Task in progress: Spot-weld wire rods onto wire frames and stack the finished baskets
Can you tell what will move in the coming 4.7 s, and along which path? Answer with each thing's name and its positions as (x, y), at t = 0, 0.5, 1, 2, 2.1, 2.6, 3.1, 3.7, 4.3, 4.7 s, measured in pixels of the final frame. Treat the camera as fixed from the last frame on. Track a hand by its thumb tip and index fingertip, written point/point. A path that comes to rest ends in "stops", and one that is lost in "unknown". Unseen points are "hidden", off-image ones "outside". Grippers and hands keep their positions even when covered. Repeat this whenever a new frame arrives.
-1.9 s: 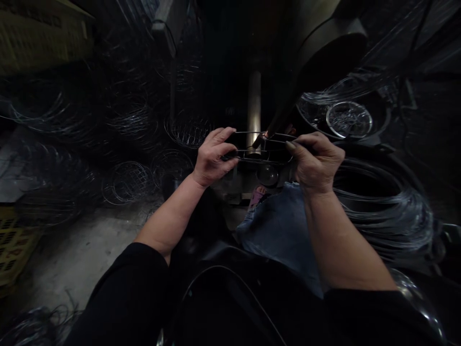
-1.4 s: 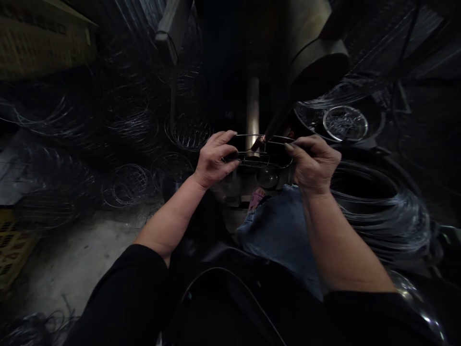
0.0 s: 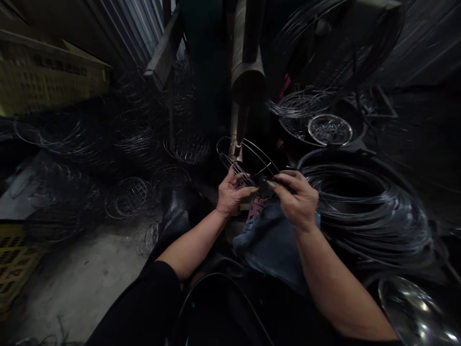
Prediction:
round wire basket: (249, 169) (233, 165) (233, 166) (233, 165) (233, 164) (241, 171) (231, 164) (233, 162) (235, 166) (234, 169)
left hand: (257, 189)/(238, 163) (237, 177)/(230, 162) (235, 170)/(231, 161) (225, 153)/(230, 162) (225, 153)/(230, 162) (239, 194)/(234, 171) (233, 178)/(220, 153) (237, 173)/(225, 151) (236, 178)/(225, 153) (232, 174)/(222, 154)
right hand: (271, 183)/(272, 181) (249, 169)/(245, 169) (246, 163)/(245, 163) (242, 164)/(243, 166) (242, 163)/(244, 165) (258, 204)/(258, 202) (245, 173)/(244, 172) (248, 166)/(245, 167) (247, 177)/(252, 171) (250, 183)/(248, 179)

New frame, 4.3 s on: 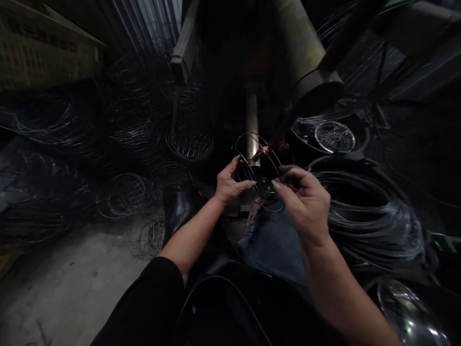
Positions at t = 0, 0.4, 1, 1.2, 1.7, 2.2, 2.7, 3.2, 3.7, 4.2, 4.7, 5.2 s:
left hand: (256, 183)/(242, 155) (251, 179)/(237, 155) (250, 174)/(237, 152) (252, 172)/(240, 152) (254, 182)/(239, 161) (249, 171)/(245, 169) (256, 182)/(248, 177) (248, 164)/(246, 170) (244, 161)/(245, 170) (248, 166)/(247, 172) (244, 163)/(241, 170) (242, 162)/(239, 167)
right hand: (277, 186)/(282, 180) (280, 193)/(278, 188) (277, 185)/(276, 185) (278, 179)/(276, 179) (279, 210)/(281, 206) (276, 178)/(271, 179) (277, 211)/(288, 199) (270, 180)/(277, 172) (271, 186)/(279, 171) (279, 199)/(278, 191) (285, 206)/(286, 199) (277, 205)/(275, 202)

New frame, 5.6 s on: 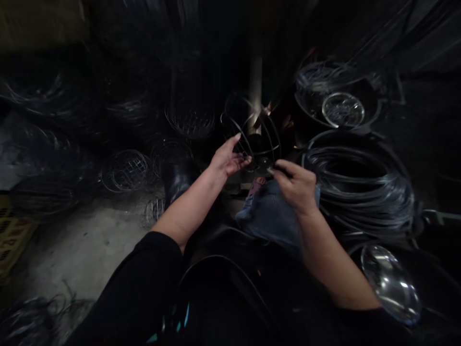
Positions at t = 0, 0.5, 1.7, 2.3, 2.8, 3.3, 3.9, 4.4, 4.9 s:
round wire basket: (251, 133) (251, 133) (257, 142) (259, 138) (256, 132) (257, 131) (255, 134) (256, 134) (251, 154)
left hand: (239, 131)/(239, 141) (244, 134)/(233, 134) (253, 163)/(249, 139) (252, 160)/(244, 133) (253, 154)/(245, 129) (254, 154)/(248, 130) (252, 143)/(243, 130) (255, 144)/(248, 135) (251, 168)/(239, 157)
right hand: (274, 170)/(272, 167) (272, 150)/(274, 143) (276, 165)/(273, 159) (274, 146)/(274, 139) (272, 147)/(273, 139) (278, 142)/(280, 132) (279, 133)/(279, 132) (279, 127)/(279, 127) (283, 165)/(284, 162)

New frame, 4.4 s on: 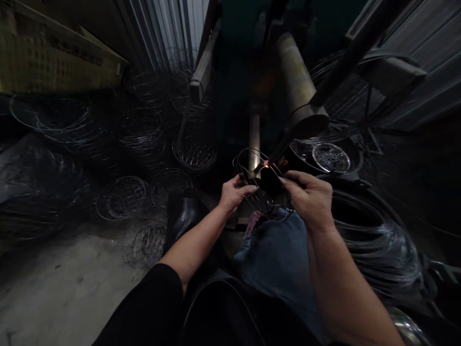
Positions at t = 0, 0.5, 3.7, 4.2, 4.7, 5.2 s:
round wire basket: (259, 180) (254, 198) hidden hidden hidden hidden
round wire basket: hidden hidden hidden hidden (198, 186) (249, 249)
left hand: (257, 188)/(251, 177) (254, 212)/(242, 198) unknown
right hand: (280, 178)/(280, 177) (286, 216)/(287, 211) unknown

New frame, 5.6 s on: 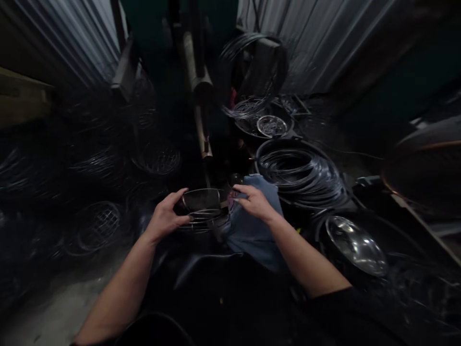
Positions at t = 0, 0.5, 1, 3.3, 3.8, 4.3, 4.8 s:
round wire basket: (205, 210) (214, 206) (213, 203) (212, 213) (207, 215) (200, 179) (209, 167)
thin wire ring: hidden hidden hidden (246, 206) (221, 200) (198, 166) (208, 157)
left hand: (192, 215)/(190, 189) (197, 209)/(190, 181) (265, 217)/(264, 197) (221, 240)/(217, 220) (188, 221)/(181, 197) (183, 182)/(178, 161) (195, 173)/(197, 168)
right hand: (237, 198)/(233, 188) (299, 172)/(294, 173) (297, 171)/(293, 172) unknown

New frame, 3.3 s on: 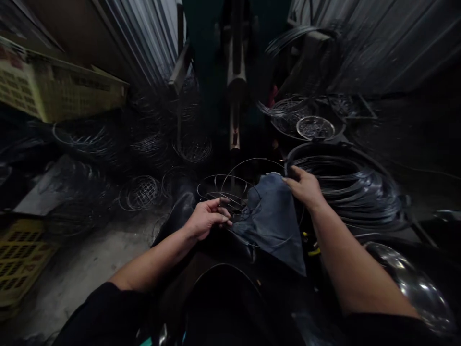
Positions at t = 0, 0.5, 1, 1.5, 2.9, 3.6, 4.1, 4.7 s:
round wire basket: (225, 195) (223, 200) (221, 165) (232, 156) (232, 146) (237, 150) (231, 148) (232, 148)
thin wire ring: (259, 196) (237, 187) (221, 153) (233, 147) (232, 135) (239, 147) (232, 145) (233, 145)
left hand: (229, 219)/(229, 203) (206, 200)/(203, 179) (207, 165)/(206, 146) (218, 160)/(221, 155) (219, 148)/(218, 145) (240, 166)/(226, 150) (232, 155)/(229, 149) (230, 154)/(229, 152)

